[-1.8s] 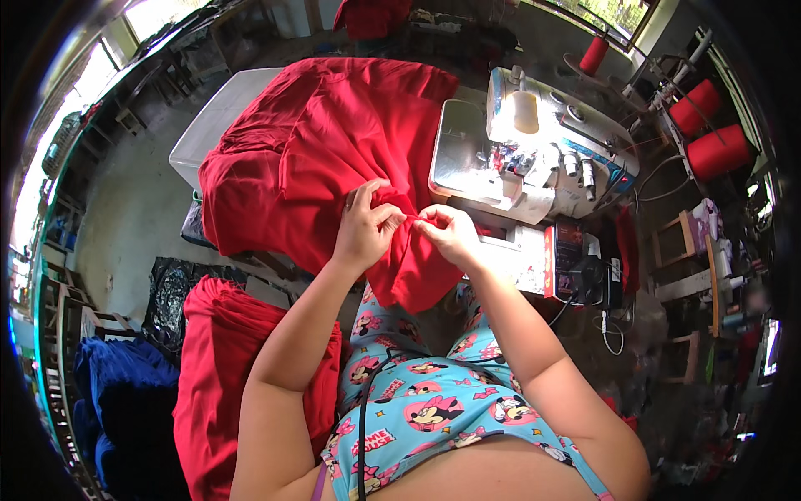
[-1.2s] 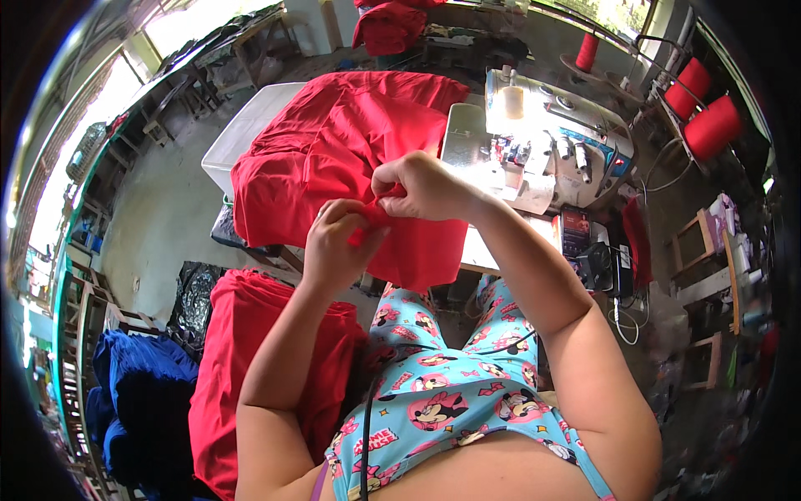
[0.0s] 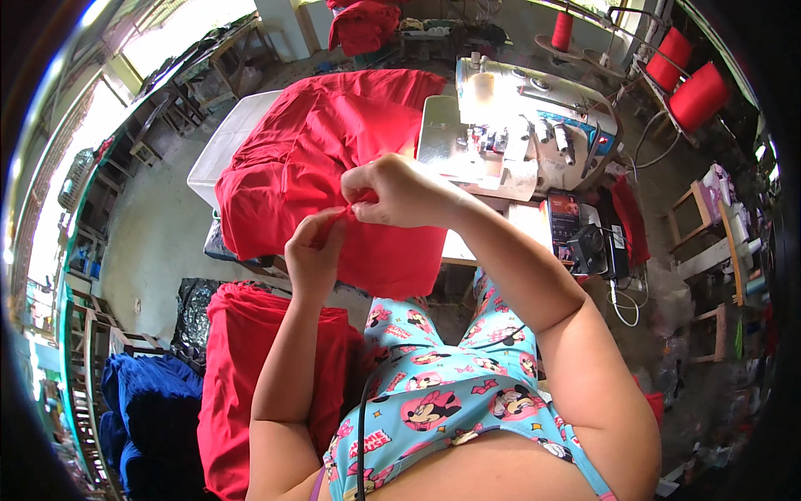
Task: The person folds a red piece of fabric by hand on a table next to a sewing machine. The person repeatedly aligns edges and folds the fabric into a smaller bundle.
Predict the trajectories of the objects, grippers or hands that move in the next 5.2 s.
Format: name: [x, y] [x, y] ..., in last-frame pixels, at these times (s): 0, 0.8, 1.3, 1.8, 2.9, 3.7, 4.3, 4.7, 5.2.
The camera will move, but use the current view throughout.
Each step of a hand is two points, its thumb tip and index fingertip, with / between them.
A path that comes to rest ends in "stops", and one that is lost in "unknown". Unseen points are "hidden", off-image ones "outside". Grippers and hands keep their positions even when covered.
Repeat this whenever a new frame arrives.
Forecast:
red fabric garment: [376, 232] [401, 185] [409, 185] [408, 183] [413, 187] [416, 195] [415, 191] [416, 192] [397, 162]
left hand: [340, 221]/[340, 216] [455, 160]/[442, 160] [454, 143]/[452, 132] [456, 141]/[455, 128] [428, 145]/[440, 131] [429, 149]/[442, 139] [449, 150]/[446, 142] [451, 152]/[449, 147] [475, 187]/[465, 175]
right hand: [364, 210]/[365, 199] [457, 185]/[461, 186] [471, 170]/[473, 176] [477, 168]/[478, 170] [463, 205]/[466, 182] [467, 196]/[462, 188] [478, 192]/[468, 183] [479, 199]/[479, 191] [469, 173]/[460, 160]

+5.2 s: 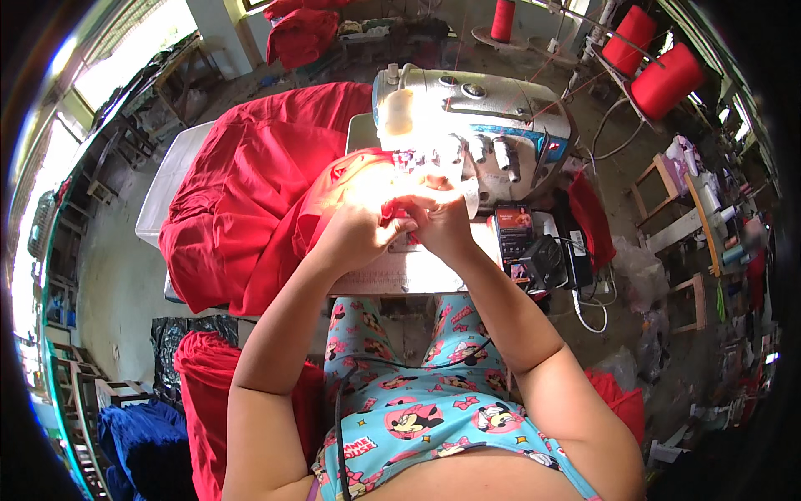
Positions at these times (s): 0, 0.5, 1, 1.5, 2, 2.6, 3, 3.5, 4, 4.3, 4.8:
red fabric garment: [319, 207] [319, 196] [320, 203] [324, 196] [302, 194] [331, 187] [327, 204] [317, 217] [330, 234] [325, 203] [291, 209]
left hand: [408, 221]/[397, 207] [386, 191]/[385, 186] [365, 212]/[357, 217] [362, 224]/[351, 207] [359, 195]/[366, 182] [359, 207]/[338, 153] [340, 160]/[343, 156] [324, 198]/[306, 189] [377, 245]/[378, 227] [359, 282]/[357, 270] [424, 271]/[411, 258]
right hand: [400, 205]/[388, 195] [420, 191]/[405, 176] [417, 174]/[408, 166] [417, 225]/[406, 209] [424, 218]/[413, 197] [373, 180]/[394, 167] [388, 216]/[376, 203] [413, 246]/[402, 248] [448, 210]/[423, 215] [456, 169]/[427, 163] [388, 249]/[395, 247]

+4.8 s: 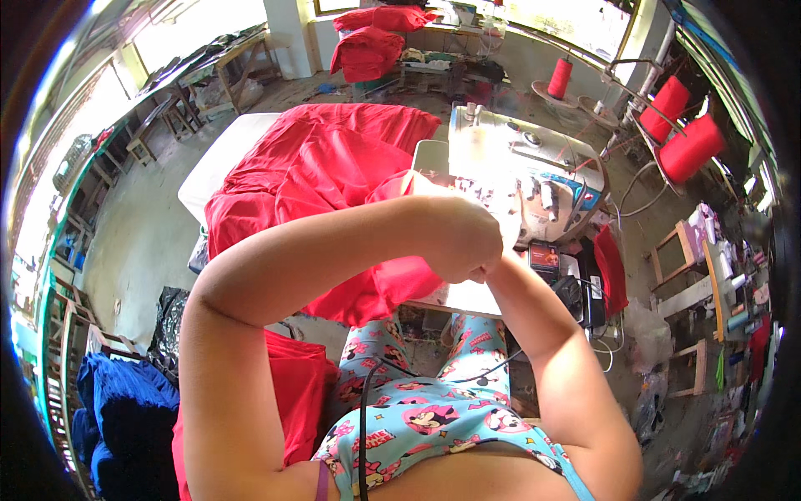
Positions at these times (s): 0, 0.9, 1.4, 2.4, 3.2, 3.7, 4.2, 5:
red fabric garment: [357, 207] [387, 254] [400, 256] [398, 267] [394, 260] [395, 257] [389, 256] [363, 209]
left hand: [468, 281]/[458, 268] [432, 259]/[445, 251] [436, 250]/[465, 212] [425, 256]/[436, 245] [432, 245]/[429, 228] [423, 250]/[422, 232] [424, 257]/[420, 237] [409, 290]/[403, 284]
right hand: [433, 261]/[438, 262] [465, 270]/[457, 254] [472, 262]/[460, 248] [468, 277]/[473, 263] [474, 260]/[476, 247] [468, 263]/[471, 253] [466, 262]/[471, 257] [415, 277]/[419, 272]

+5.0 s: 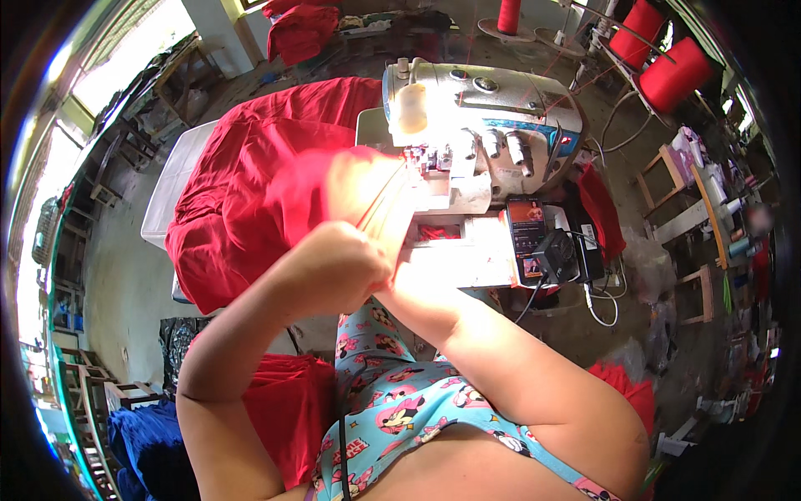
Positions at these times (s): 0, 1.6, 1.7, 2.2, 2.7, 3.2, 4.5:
red fabric garment: [319, 200] [326, 219] [327, 225] [327, 197] [334, 200] [327, 208] [336, 219]
left hand: [378, 287]/[369, 283] [390, 187]/[358, 182] [392, 207]/[362, 202] [414, 229]/[409, 223] [409, 220]/[404, 218] [419, 221]/[415, 202] [305, 214]/[309, 209]
right hand: [395, 253]/[398, 247] [424, 207]/[414, 195] [424, 215]/[416, 204] [422, 227]/[410, 205] [381, 259]/[379, 238] [376, 274]/[380, 245] [426, 244]/[418, 232]

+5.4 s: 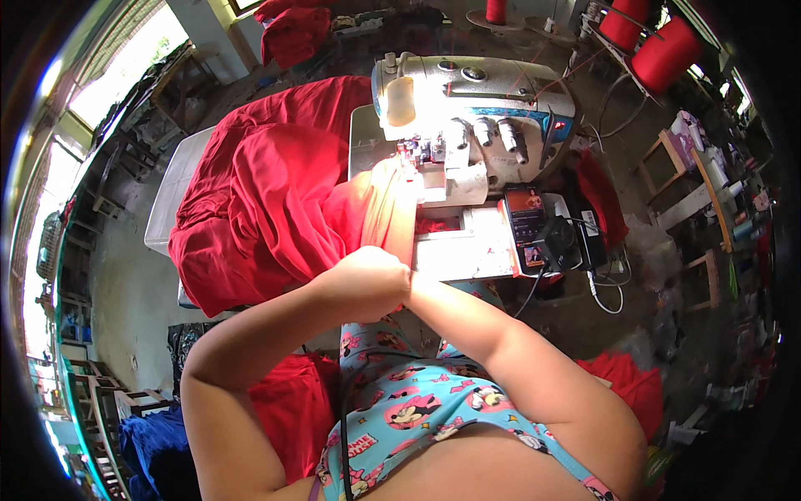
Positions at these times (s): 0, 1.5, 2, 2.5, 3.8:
red fabric garment: [319, 207] [308, 188] [322, 188] [322, 184] [330, 182]
left hand: [379, 302]/[380, 295] [391, 228]/[377, 227] [409, 230]/[409, 226] [406, 183]/[394, 183] [391, 212]/[407, 196]
right hand: [352, 254]/[348, 242] [425, 214]/[414, 202] [420, 215]/[414, 198] [467, 212]/[458, 200] [422, 221]/[413, 208]

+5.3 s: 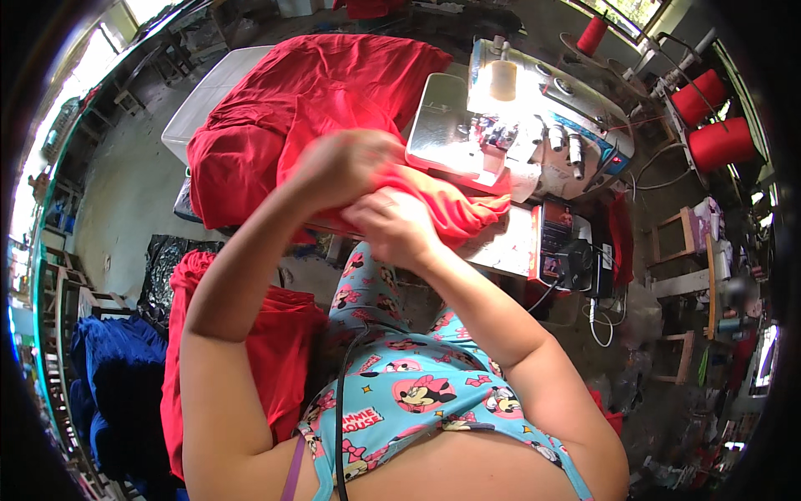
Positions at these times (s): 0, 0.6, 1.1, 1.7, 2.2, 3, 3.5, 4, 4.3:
red fabric garment: [376, 175] [363, 161] [377, 176] [375, 179] [375, 186] [380, 202] [412, 198] [430, 205] [417, 199]
small red fabric strip: [622, 244] [622, 244] [622, 244] [622, 244] [622, 244] [622, 244] [622, 244] [630, 244] [637, 230]
left hand: [382, 154]/[380, 153] [328, 79]/[329, 87] [357, 175]/[348, 171] [342, 157]/[345, 163] [297, 181]/[309, 158] [358, 172]/[347, 161] [351, 191]/[354, 158] [387, 200]/[394, 183] [450, 249]/[466, 213]
right hand: [362, 223]/[353, 213] [391, 199]/[392, 176] [396, 199]/[397, 184] [401, 161]/[400, 163] [428, 152]/[411, 138] [403, 191]/[410, 184] [602, 204]/[611, 202] [651, 224]/[646, 225] [630, 227]/[629, 223]

